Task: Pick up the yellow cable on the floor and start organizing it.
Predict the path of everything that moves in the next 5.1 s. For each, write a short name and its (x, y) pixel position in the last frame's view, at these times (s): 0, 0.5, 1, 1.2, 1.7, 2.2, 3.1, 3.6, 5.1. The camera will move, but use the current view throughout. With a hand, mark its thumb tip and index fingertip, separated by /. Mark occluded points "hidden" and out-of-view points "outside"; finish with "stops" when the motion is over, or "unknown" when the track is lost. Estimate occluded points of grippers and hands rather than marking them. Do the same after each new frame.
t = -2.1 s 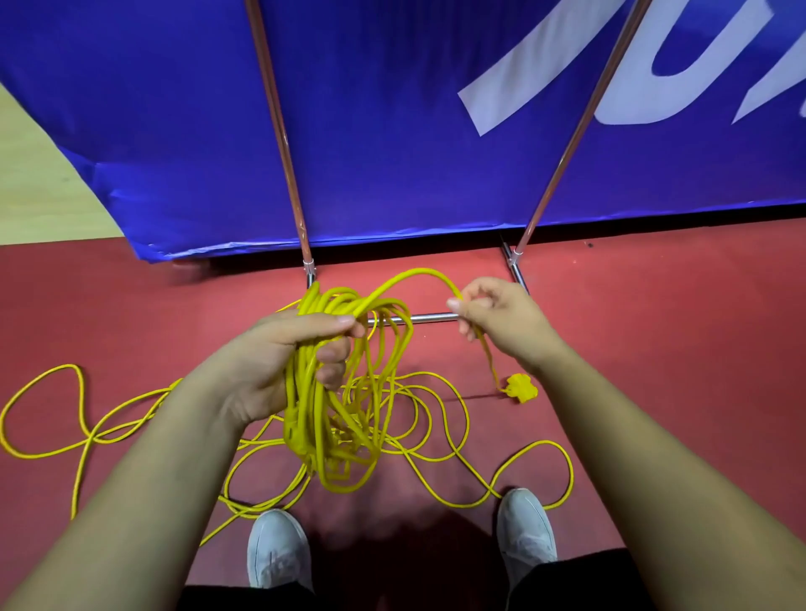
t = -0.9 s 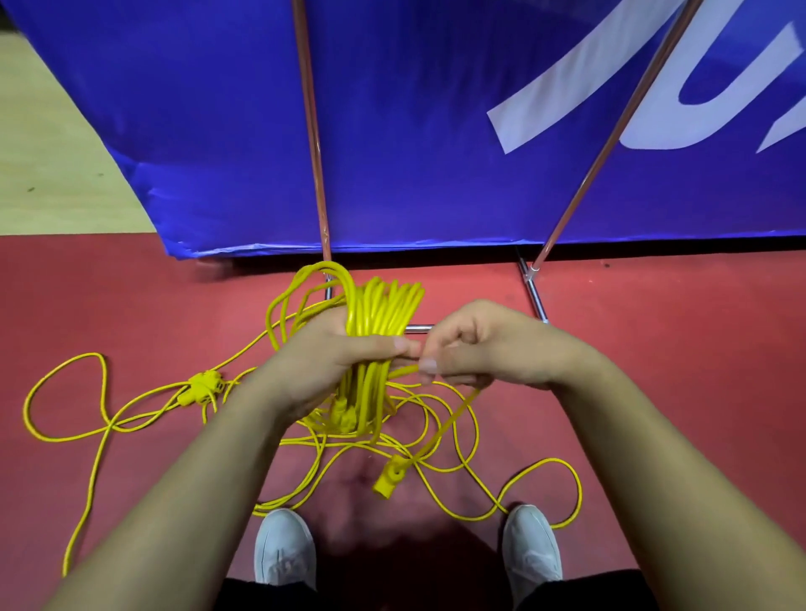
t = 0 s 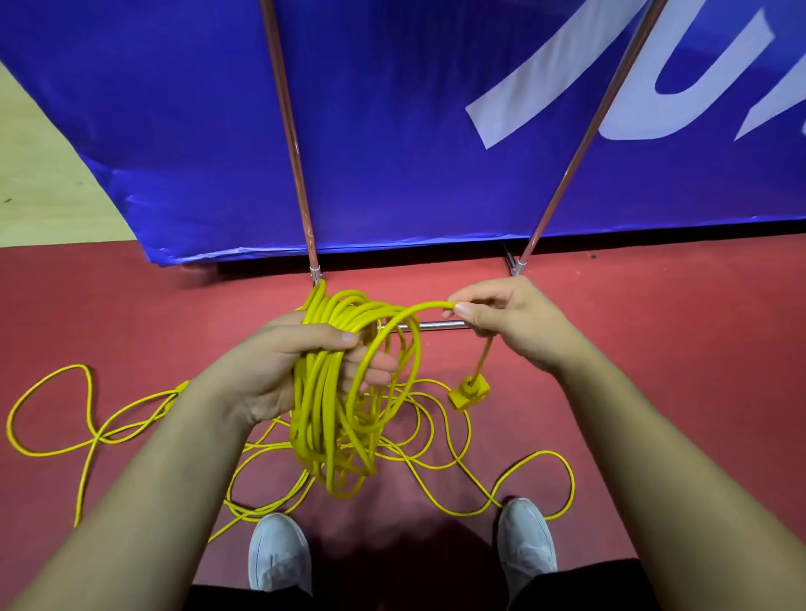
yellow extension cable: (346, 384) (357, 383) (333, 390) (340, 398) (337, 400) (353, 421) (380, 380) (399, 394) (370, 376)
left hand: (368, 357)/(381, 351) (370, 338)/(362, 326) (369, 361)/(377, 362) (383, 359)/(385, 366) (388, 371)/(372, 377) (364, 434)/(357, 430) (373, 351)/(376, 340) (385, 385)/(400, 367) (367, 324)/(366, 327)
right hand: (453, 308)/(444, 316) (418, 394)/(433, 399) (420, 335)/(418, 335) (386, 355)/(393, 354) (434, 349)/(437, 356) (393, 411)/(361, 349) (454, 356)/(439, 318) (406, 323)/(401, 327) (382, 361)/(408, 336)

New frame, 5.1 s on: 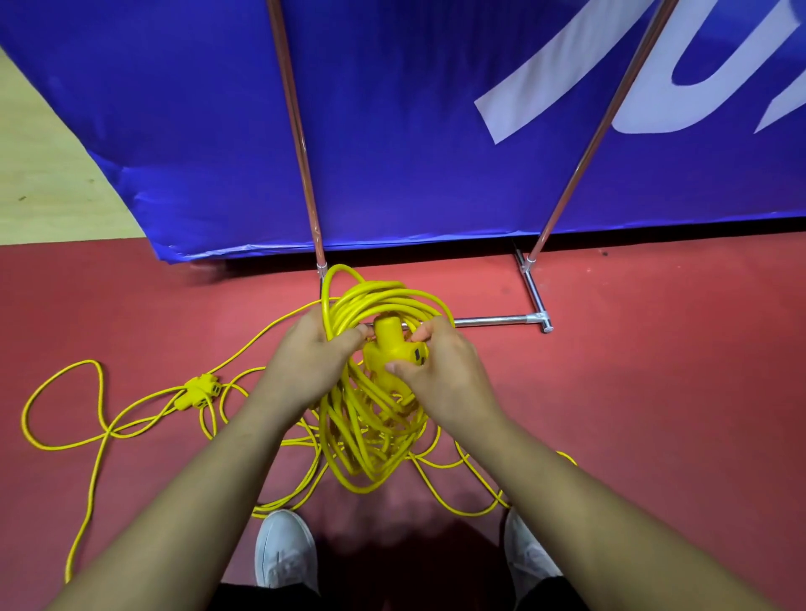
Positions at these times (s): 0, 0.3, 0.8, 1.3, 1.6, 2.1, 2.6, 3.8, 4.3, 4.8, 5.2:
yellow extension cable: (375, 375) (368, 369) (371, 373) (361, 372) (358, 364) (367, 369) (365, 380) (353, 367) (358, 366) (374, 369) (363, 366)
left hand: (373, 323)/(371, 326) (369, 320)/(350, 291) (357, 304)/(340, 258) (352, 332)/(347, 295) (339, 317)/(339, 291) (378, 330)/(372, 291) (390, 344)/(353, 292) (359, 318)/(345, 279) (363, 319)/(352, 277) (382, 332)/(379, 288) (361, 326)/(357, 287)
right hand: (388, 361)/(414, 335) (389, 359)/(419, 330) (391, 353)/(412, 322) (423, 322)/(423, 303) (455, 309)/(449, 270) (412, 341)/(420, 333) (412, 322)/(408, 321) (432, 340)/(427, 335) (385, 372)/(404, 348) (368, 425)/(407, 396) (400, 367)/(416, 377)

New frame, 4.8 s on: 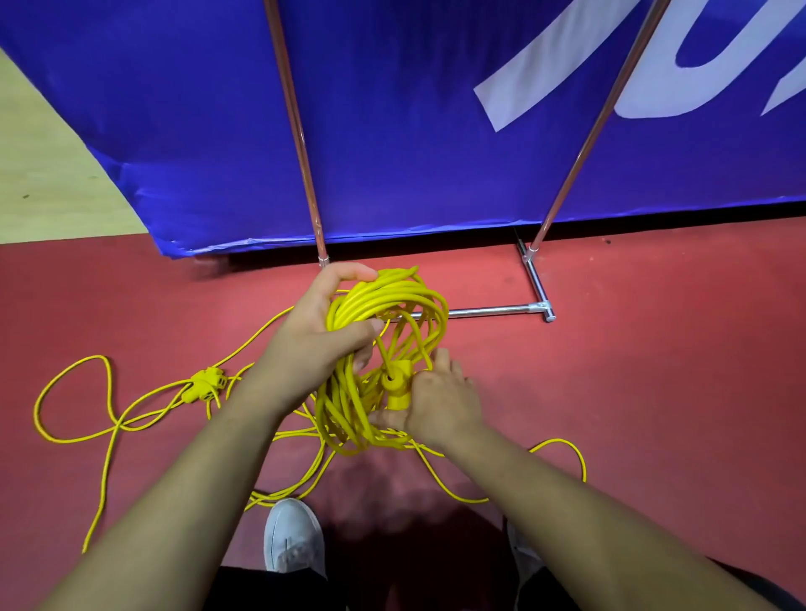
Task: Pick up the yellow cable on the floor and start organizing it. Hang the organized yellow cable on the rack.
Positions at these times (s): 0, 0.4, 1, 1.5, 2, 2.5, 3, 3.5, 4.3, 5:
yellow extension cable: (375, 359) (364, 356) (357, 361) (357, 358) (371, 346) (289, 303) (284, 161) outside outside outside
left hand: (382, 322)/(378, 279) (361, 317)/(356, 278) (352, 314)/(337, 279) (364, 321)/(348, 283) (381, 325)/(373, 297) (307, 223)/(320, 191) (193, 110)/(202, 79) outside outside outside
right hand: (370, 415)/(409, 386) (400, 357)/(417, 366) (421, 313)/(439, 327) (419, 344)/(419, 331) (396, 360)/(428, 266) (319, 259)/(328, 244) outside outside outside outside

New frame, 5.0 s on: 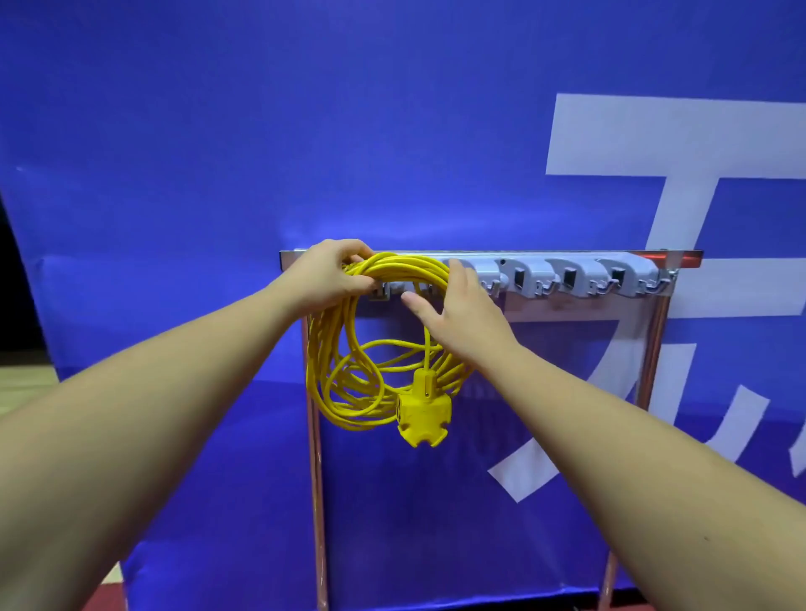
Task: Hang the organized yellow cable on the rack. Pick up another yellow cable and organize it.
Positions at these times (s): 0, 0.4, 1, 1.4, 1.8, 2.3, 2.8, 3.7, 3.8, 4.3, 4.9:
yellow extension cable: (384, 346) (398, 347) (409, 357) (393, 370) outside stops
left hand: (376, 283)/(378, 270) (385, 274)/(388, 256) (371, 277)/(373, 266) (335, 317)/(336, 277) (220, 590)/(227, 569) outside outside outside outside outside outside
right hand: (415, 293)/(446, 267) (443, 276)/(439, 256) (465, 294)/(453, 271) (464, 326)/(459, 302) (398, 566)/(420, 532) outside outside outside outside outside outside

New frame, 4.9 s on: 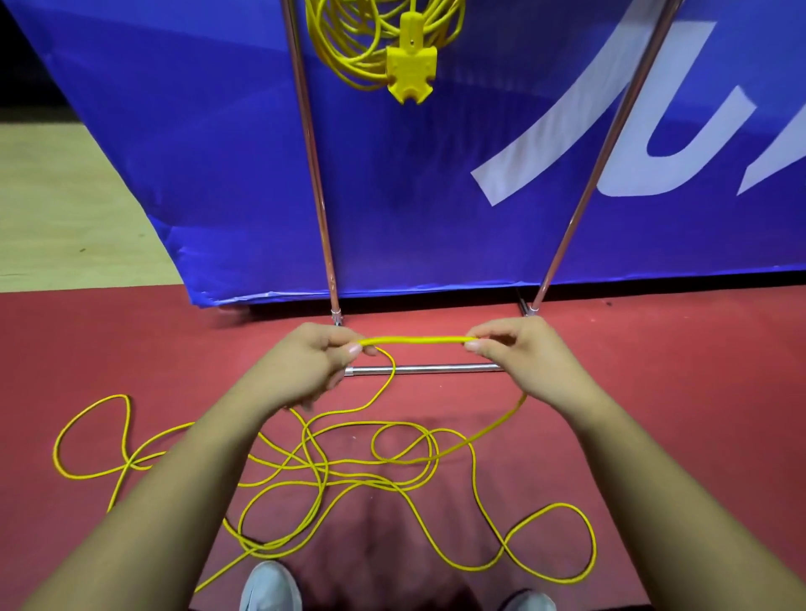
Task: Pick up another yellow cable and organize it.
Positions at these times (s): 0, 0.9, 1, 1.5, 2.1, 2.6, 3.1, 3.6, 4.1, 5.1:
yellow extension cable: (346, 454) (344, 455) (342, 457) (337, 459) (337, 459) (344, 443) (343, 441) (344, 436) (338, 449) (343, 454)
left hand: (360, 345)/(377, 351) (341, 302)/(363, 325) (352, 329)/(358, 352) (340, 307)/(378, 320) (364, 336)/(368, 373) (373, 318)/(375, 360) (379, 360)/(374, 396) (349, 316)/(350, 351) (383, 360)/(387, 397) (369, 353)/(365, 387)
right hand: (465, 343)/(462, 346) (504, 330)/(501, 340) (521, 313)/(516, 322) (501, 369)/(505, 377) (455, 436)/(452, 448) (426, 352)/(414, 331) (431, 365)/(435, 373) (442, 376)/(447, 380) (386, 374)/(394, 378) (379, 369)/(393, 373)

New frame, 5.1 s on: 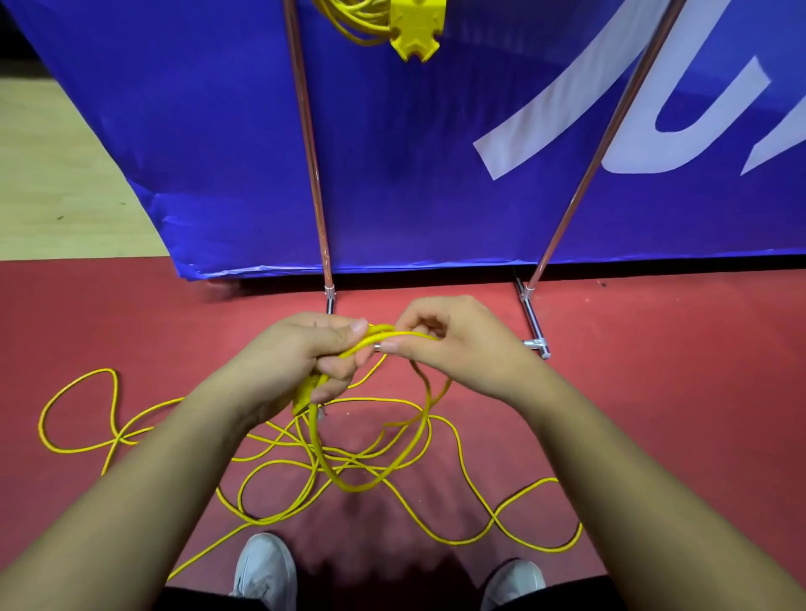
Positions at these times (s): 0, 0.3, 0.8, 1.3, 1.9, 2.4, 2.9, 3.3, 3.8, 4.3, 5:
yellow extension cable: (346, 435) (345, 424) (347, 427) (347, 426) (341, 411) (328, 424) (332, 402) (333, 426) (316, 413) (319, 427) (340, 422)
left hand: (372, 329)/(367, 365) (351, 306)/(341, 341) (365, 319)/(382, 370) (364, 318)/(342, 346) (304, 278)/(324, 287) (368, 330)/(370, 358) (334, 326)/(338, 343) (362, 349)/(367, 375) (330, 341)/(341, 360) (353, 353)/(360, 380) (368, 336)/(344, 356)
right hand: (382, 346)/(396, 351) (444, 336)/(448, 346) (443, 317)/(433, 315) (433, 335)/(446, 344) (442, 354)/(448, 359) (400, 412)/(399, 428) (452, 323)/(447, 324) (370, 364)/(375, 370) (440, 321)/(436, 327) (372, 363)/(373, 362) (425, 337)/(433, 341)

